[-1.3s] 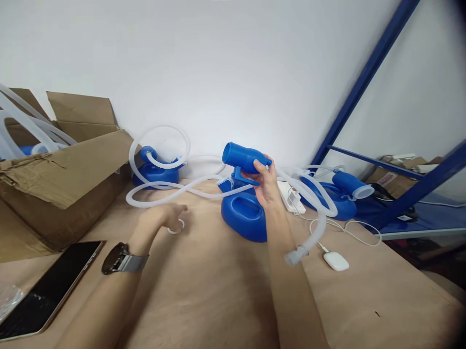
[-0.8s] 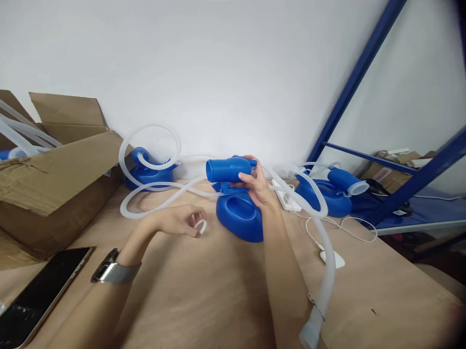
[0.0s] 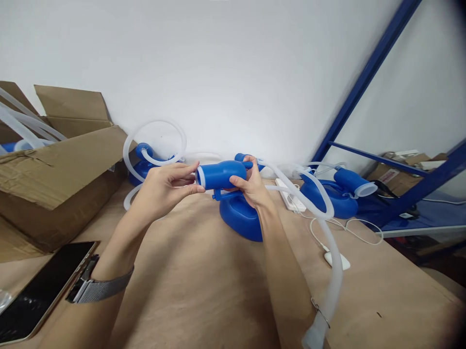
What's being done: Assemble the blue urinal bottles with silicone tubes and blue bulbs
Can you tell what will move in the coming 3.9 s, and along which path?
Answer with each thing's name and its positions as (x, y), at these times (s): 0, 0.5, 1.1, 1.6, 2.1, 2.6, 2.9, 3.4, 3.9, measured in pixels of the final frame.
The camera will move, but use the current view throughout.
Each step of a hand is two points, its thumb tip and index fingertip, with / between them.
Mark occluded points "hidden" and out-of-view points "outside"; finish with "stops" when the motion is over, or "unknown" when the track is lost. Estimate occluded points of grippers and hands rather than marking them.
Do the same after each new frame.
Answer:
blue bulb with handle: (224, 175) (222, 175) (219, 175) (207, 225) (202, 230) (203, 238) stops
blue urinal bottle: (241, 215) (241, 215) (241, 215) (241, 215) (244, 213) (248, 227) stops
translucent silicone tube: (129, 200) (129, 200) (129, 200) (187, 193) (185, 190) (154, 201) (156, 199) (144, 195) (138, 202)
white silicone ring: (201, 177) (202, 177) (201, 173) (191, 216) (183, 226) (180, 236) stops
left hand: (210, 186)/(204, 164) (211, 187)/(208, 163) (216, 194)/(206, 156) (198, 217)/(194, 217) (184, 236)/(192, 219) (221, 203)/(219, 192) (222, 196)/(218, 187) (216, 194)/(214, 194) (212, 182)/(209, 193)
right hand: (230, 176)/(246, 162) (233, 170)/(244, 162) (229, 158)/(221, 168) (233, 193)/(244, 194) (231, 190)/(235, 190) (230, 194)/(233, 202) (229, 189)/(230, 187) (217, 204)/(224, 195) (220, 207)/(224, 205)

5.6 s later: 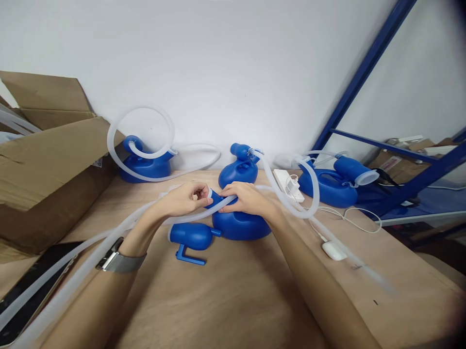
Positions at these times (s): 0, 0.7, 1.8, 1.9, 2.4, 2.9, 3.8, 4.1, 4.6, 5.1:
right hand: (219, 209)/(219, 202) (219, 207)/(219, 202) (212, 211)/(213, 193) (208, 209)/(213, 193) (206, 209)/(216, 196) (209, 209)/(215, 194) stops

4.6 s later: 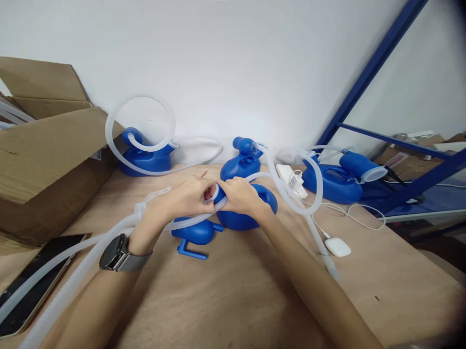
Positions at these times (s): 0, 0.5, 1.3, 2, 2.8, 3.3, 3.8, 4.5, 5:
blue bulb with handle: (196, 232) (196, 232) (196, 232) (196, 232) (196, 232) (196, 232) (190, 230) (235, 184) (235, 184)
blue urinal bottle: (244, 210) (244, 210) (247, 209) (248, 208) (255, 201) (261, 197) (271, 210) stops
white silicone ring: (172, 227) (172, 227) (172, 227) (172, 227) (172, 227) (172, 227) (173, 228) (212, 181) (211, 181)
white silicone ring: (214, 192) (214, 192) (219, 191) (219, 186) (197, 172) (175, 178) (191, 199) (191, 203) (191, 203)
left hand: (209, 202)/(207, 199) (210, 203)/(210, 199) (212, 199)/(215, 198) (219, 192)/(214, 199) (201, 176)/(195, 182) (179, 181)/(173, 187) (197, 203)/(191, 204) (220, 181)/(204, 186) (220, 189)/(206, 190)
right hand: (211, 204)/(218, 188) (212, 202)/(218, 187) (214, 202)/(221, 187) (216, 202)/(221, 185) (225, 184)/(228, 165) (236, 188)/(233, 160) (193, 247)/(183, 218) (233, 199)/(221, 169) (234, 198)/(220, 170)

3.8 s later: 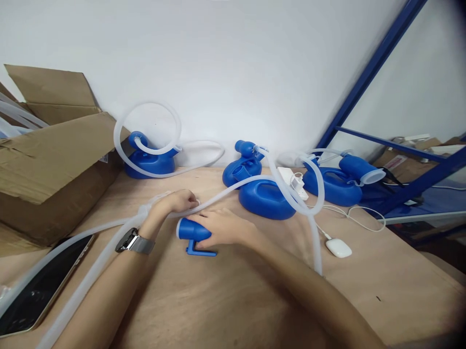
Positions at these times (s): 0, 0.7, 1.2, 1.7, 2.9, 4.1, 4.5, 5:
blue bulb with handle: (195, 231) (239, 185) (239, 186) (243, 191) (227, 238) stops
blue urinal bottle: (265, 199) (265, 199) (265, 199) (265, 199) (264, 201) (243, 206) stops
white silicone ring: (178, 229) (217, 183) (216, 183) (207, 179) (199, 180) (211, 185) (208, 191) (208, 193)
left hand: (201, 204)/(194, 205) (225, 183)/(209, 188) (225, 191)/(211, 191) (211, 190)/(200, 192) (206, 186)/(203, 179) (219, 194)/(216, 184) (222, 165)/(221, 186) (227, 171)/(232, 184)
right hand: (198, 247)/(188, 220) (237, 200)/(225, 172) (238, 200)/(224, 172) (243, 204)/(231, 181) (247, 183)/(250, 181) (227, 197)/(230, 187) (226, 200)/(230, 190) (225, 203)/(227, 190)

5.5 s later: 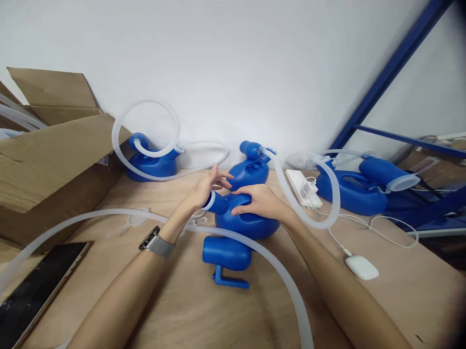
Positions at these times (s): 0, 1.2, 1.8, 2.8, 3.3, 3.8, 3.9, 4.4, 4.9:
blue bulb with handle: (228, 253) (224, 244) (249, 199) (248, 212) (267, 234) (258, 230) (254, 221) (250, 198) (253, 216)
blue urinal bottle: (246, 218) (250, 204) stops
white silicone ring: (209, 201) (218, 181) (218, 181) (218, 181) (218, 181) (218, 181) (218, 181) hidden hidden
white silicone ring: (197, 213) (200, 187) (218, 190) (220, 210) (248, 235) (239, 227) (234, 219) (231, 188) (227, 209)
translucent cap with strap: (138, 218) hidden hidden hidden (136, 220) (164, 207) (172, 203) (214, 197) (221, 236)
left hand: (216, 160)/(233, 179) (205, 188)/(204, 179) (224, 203)/(227, 172) (206, 211)/(212, 165) (146, 225)/(143, 218) unknown
right hand: (228, 211)/(230, 194) (231, 266)/(210, 231) (243, 223)/(231, 173) (249, 233)/(230, 192) (267, 252)/(259, 222) (261, 247)/(252, 224) (259, 237)/(243, 213) (248, 220)/(233, 170) (252, 238)/(226, 190)

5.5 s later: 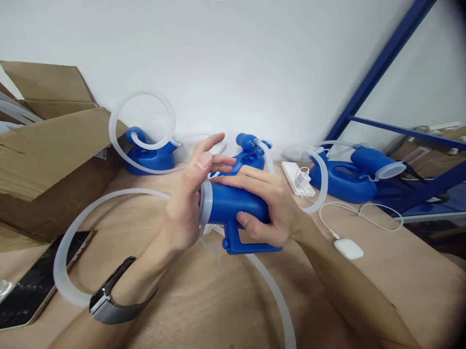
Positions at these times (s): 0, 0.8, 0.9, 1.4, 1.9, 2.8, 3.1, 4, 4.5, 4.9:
blue bulb with handle: (235, 207) (242, 213) (246, 213) (206, 152) (223, 161) (211, 167) (212, 169) (224, 172) (206, 181) (194, 195)
translucent cap with strap: (205, 204) (209, 221) (214, 205) (172, 171) (200, 167) (183, 166) (183, 167) (196, 174) (182, 176) (176, 191)
left hand: (209, 150)/(227, 141) (236, 178)/(248, 144) (242, 185)/(247, 142) (189, 130)/(195, 138) (217, 182)/(220, 173) (206, 159)/(198, 169) (202, 156)/(197, 168) (215, 160)/(212, 172) (205, 193)/(202, 167) (192, 192)/(190, 185)
right hand: (236, 218)/(213, 186) (242, 226)/(217, 197) (243, 224)/(221, 197) (240, 146)/(238, 145) (225, 161)/(232, 163) (215, 172)/(218, 170) (207, 169)/(216, 170) (226, 165)/(239, 177) (227, 168)/(226, 166) (243, 194)/(237, 173)

